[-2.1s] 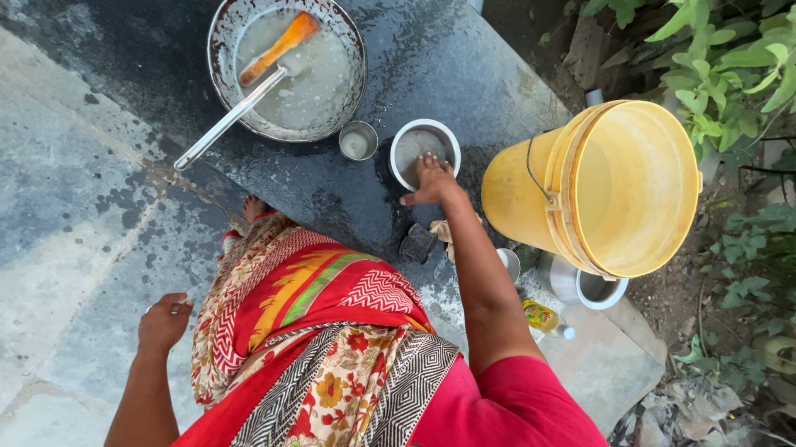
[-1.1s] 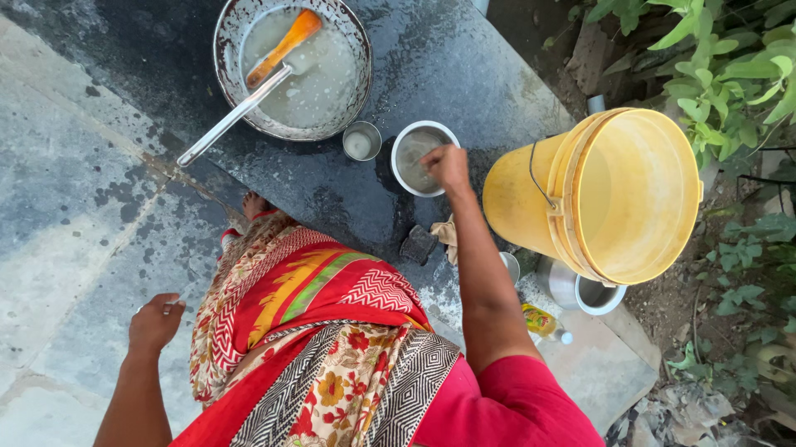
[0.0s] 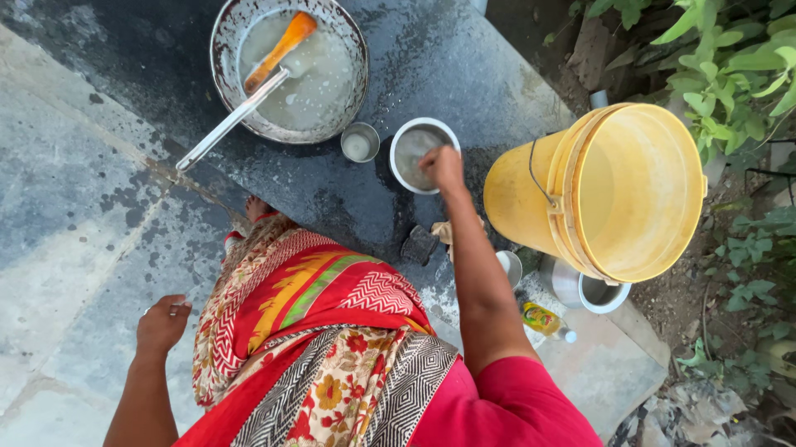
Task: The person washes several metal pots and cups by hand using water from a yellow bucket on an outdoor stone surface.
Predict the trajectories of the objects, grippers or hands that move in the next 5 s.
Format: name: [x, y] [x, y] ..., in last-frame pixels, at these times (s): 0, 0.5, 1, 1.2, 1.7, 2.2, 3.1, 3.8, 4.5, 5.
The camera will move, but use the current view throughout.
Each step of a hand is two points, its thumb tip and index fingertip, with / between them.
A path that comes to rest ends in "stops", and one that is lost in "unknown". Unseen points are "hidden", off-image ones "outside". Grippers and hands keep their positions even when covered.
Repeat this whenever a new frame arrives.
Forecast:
small steel pot: [424, 155] [422, 155] [433, 137] [498, 85] [443, 127] [441, 148] [446, 142] stops
round aluminium pot: [591, 286] [591, 286] [591, 286] [591, 286] [591, 286] [591, 286] [604, 297] [628, 300] [643, 352] [456, 191]
left hand: [192, 300]/[183, 294] [191, 298]/[182, 291] [188, 295]/[179, 288] [185, 297]/[175, 291] [192, 298]/[183, 292] [201, 290]/[193, 282] [232, 275]/[226, 263] [221, 266]/[213, 255] [220, 259]/[213, 248] [176, 305]/[166, 297]
right hand: [428, 167]/[421, 163] [445, 177]/[452, 156] [451, 156]/[451, 158] [526, 109]/[494, 107] [444, 161]/[446, 156] [439, 193]/[449, 165] [582, 293]/[620, 300] [669, 294]/[682, 309] [707, 386]/[754, 401] [519, 193]/[531, 185]

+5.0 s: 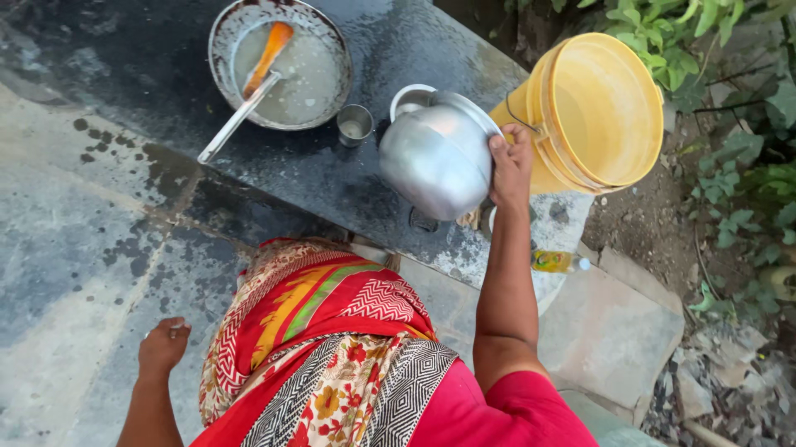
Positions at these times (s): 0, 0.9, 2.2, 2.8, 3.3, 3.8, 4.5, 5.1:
round aluminium pot: [440, 156] [470, 125] [587, 100] [376, 173] [367, 182] [367, 182] [362, 184] [361, 195]
dark scrubbing pad: [424, 220] [424, 220] [424, 220] [424, 220] [424, 220] [424, 210] [486, 222] [426, 189]
left hand: [194, 319]/[183, 314] [199, 329]/[190, 324] [199, 315]/[189, 310] [204, 315]/[198, 310] [212, 296]/[205, 289] [264, 244]/[262, 230] [357, 220]/[366, 200] [383, 178]/[370, 189]
right hand: [494, 138]/[503, 132] [477, 128]/[464, 108] [607, 138]/[597, 122] [370, 208]/[386, 169] [425, 208]/[435, 200] [420, 213]/[435, 203] [485, 226]/[480, 217] [422, 204]/[423, 183]

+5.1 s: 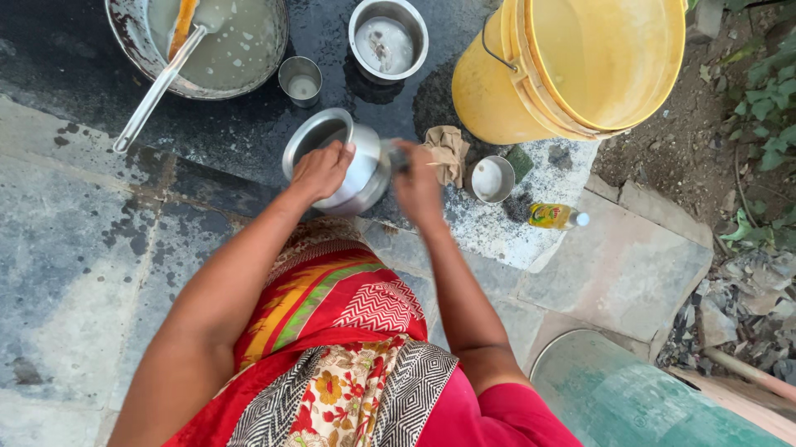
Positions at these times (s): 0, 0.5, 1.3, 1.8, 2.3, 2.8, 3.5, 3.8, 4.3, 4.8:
round aluminium pot: [338, 163] [340, 176] [333, 176] [364, 185] [360, 184] [349, 184] [371, 176] [350, 172] [337, 175] [332, 180]
left hand: [351, 146]/[343, 158] [347, 186]/[344, 192] [339, 162]/[340, 162] [365, 191]/[365, 192] [357, 179]/[360, 184] [352, 171]/[355, 176] [364, 197]/[358, 191] [368, 155]/[364, 160] [351, 162]/[355, 177] [342, 167]/[343, 181]
right hand: [399, 170]/[398, 146] [353, 186]/[354, 128] [335, 196]/[346, 138] [364, 189]/[368, 138] [366, 179]/[387, 150] [341, 207]/[371, 152] [370, 191]/[381, 135] [339, 217]/[357, 159] [333, 216]/[346, 159] [343, 209]/[349, 153]

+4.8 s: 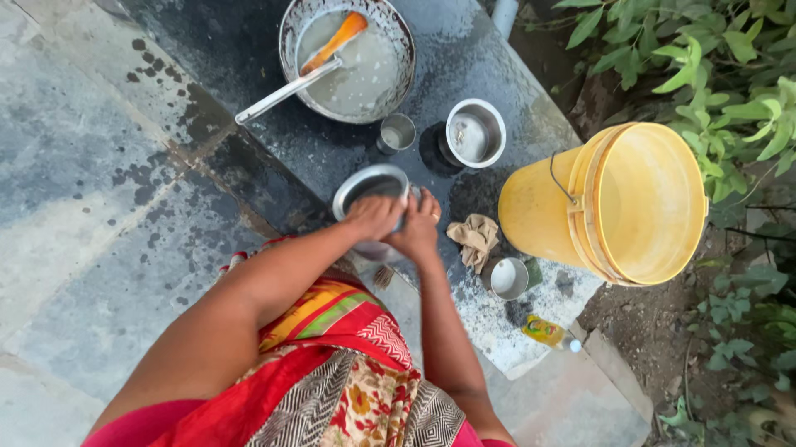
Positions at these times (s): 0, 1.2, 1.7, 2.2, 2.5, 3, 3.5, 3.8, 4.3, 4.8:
round aluminium pot: [374, 209] [373, 203] [372, 206] [379, 214] [386, 195] [371, 203] [377, 196] [375, 210] [375, 198] [371, 201]
left hand: [402, 202]/[392, 214] [390, 189]/[384, 198] [395, 195]/[386, 209] [405, 215]/[394, 220] [404, 211]/[395, 204] [398, 199]/[384, 213] [398, 174]/[392, 190] [400, 215]/[397, 220] [388, 179]/[378, 195] [380, 182]/[373, 201]
right hand: [382, 237]/[408, 193] [374, 230]/[409, 189] [382, 220]/[424, 172] [382, 231]/[419, 185] [391, 211]/[426, 176] [375, 230]/[410, 185] [358, 235]/[396, 185] [386, 223]/[410, 178] [402, 205]/[418, 183] [381, 211]/[419, 179]

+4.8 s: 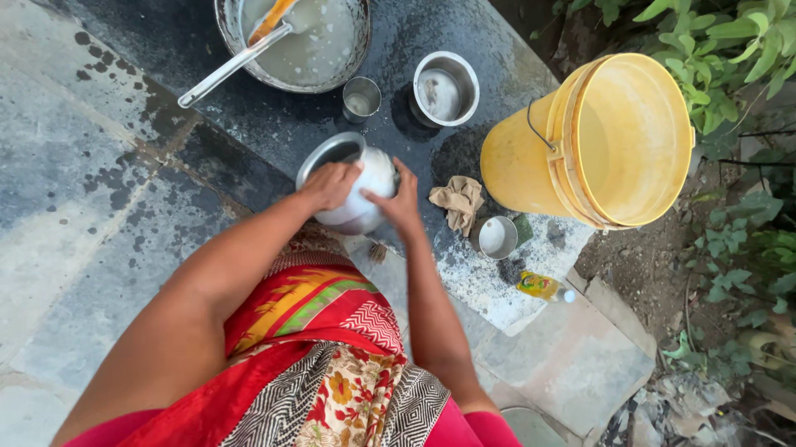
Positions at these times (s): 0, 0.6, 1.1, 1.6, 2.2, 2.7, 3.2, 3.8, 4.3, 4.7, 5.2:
round aluminium pot: [350, 184] [353, 196] [358, 174] [354, 190] [357, 199] [352, 188] [355, 180] [350, 186] [357, 182] [355, 178] [353, 191]
dark scrubbing pad: hidden hidden hidden hidden hidden hidden [373, 196] [389, 179] hidden hidden hidden
left hand: [356, 163]/[352, 183] [373, 202]/[363, 209] [368, 200]/[354, 198] [378, 189]/[372, 191] [381, 200]/[372, 205] [370, 165]/[367, 177] [337, 137]/[335, 155] [354, 160]/[354, 171] [376, 157]/[371, 165] [380, 164]/[371, 175] [379, 180]/[375, 188]
right hand: [360, 193]/[397, 155] [369, 205]/[384, 150] [361, 203]/[402, 148] [367, 198]/[389, 149] [372, 206]/[388, 157] [353, 214]/[382, 167] [331, 226]/[366, 183] [345, 212]/[386, 167] [335, 221]/[375, 167] [348, 217]/[382, 165] [361, 209]/[389, 156]

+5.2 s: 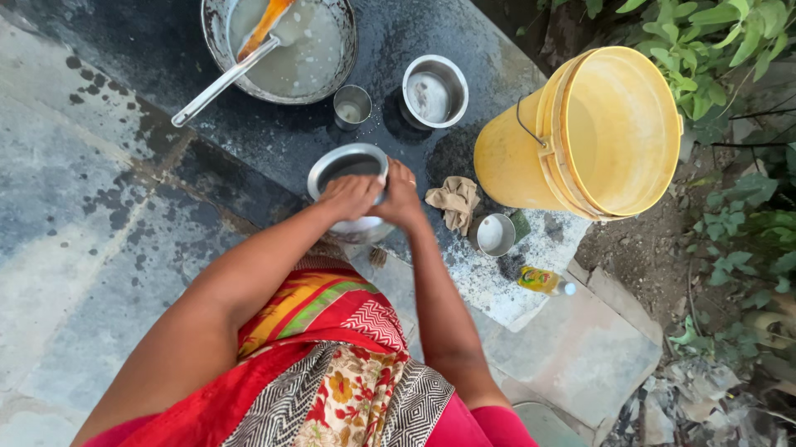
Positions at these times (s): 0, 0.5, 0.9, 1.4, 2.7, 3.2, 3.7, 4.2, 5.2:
round aluminium pot: [353, 192] [357, 196] [349, 183] [356, 180] [360, 149] [359, 149] [356, 151] [352, 144] [350, 136]
dark scrubbing pad: hidden hidden hidden [379, 178] [426, 147] [422, 152] [424, 163] [415, 177] [396, 179]
left hand: [378, 181]/[374, 188] [378, 196]/[369, 202] [368, 168]/[363, 169] [342, 151]/[336, 157] [300, 117]/[323, 129] [301, 116]/[320, 130] [294, 121]/[313, 127] [285, 114]/[308, 124] [284, 109]/[308, 122]
right hand: [362, 210]/[387, 156] [373, 205]/[388, 155] [343, 209]/[374, 168] [351, 201]/[373, 169] [418, 157]/[424, 134] [419, 159]/[422, 144] [420, 157]/[422, 142] [407, 173]/[409, 159] [396, 183]/[398, 167]

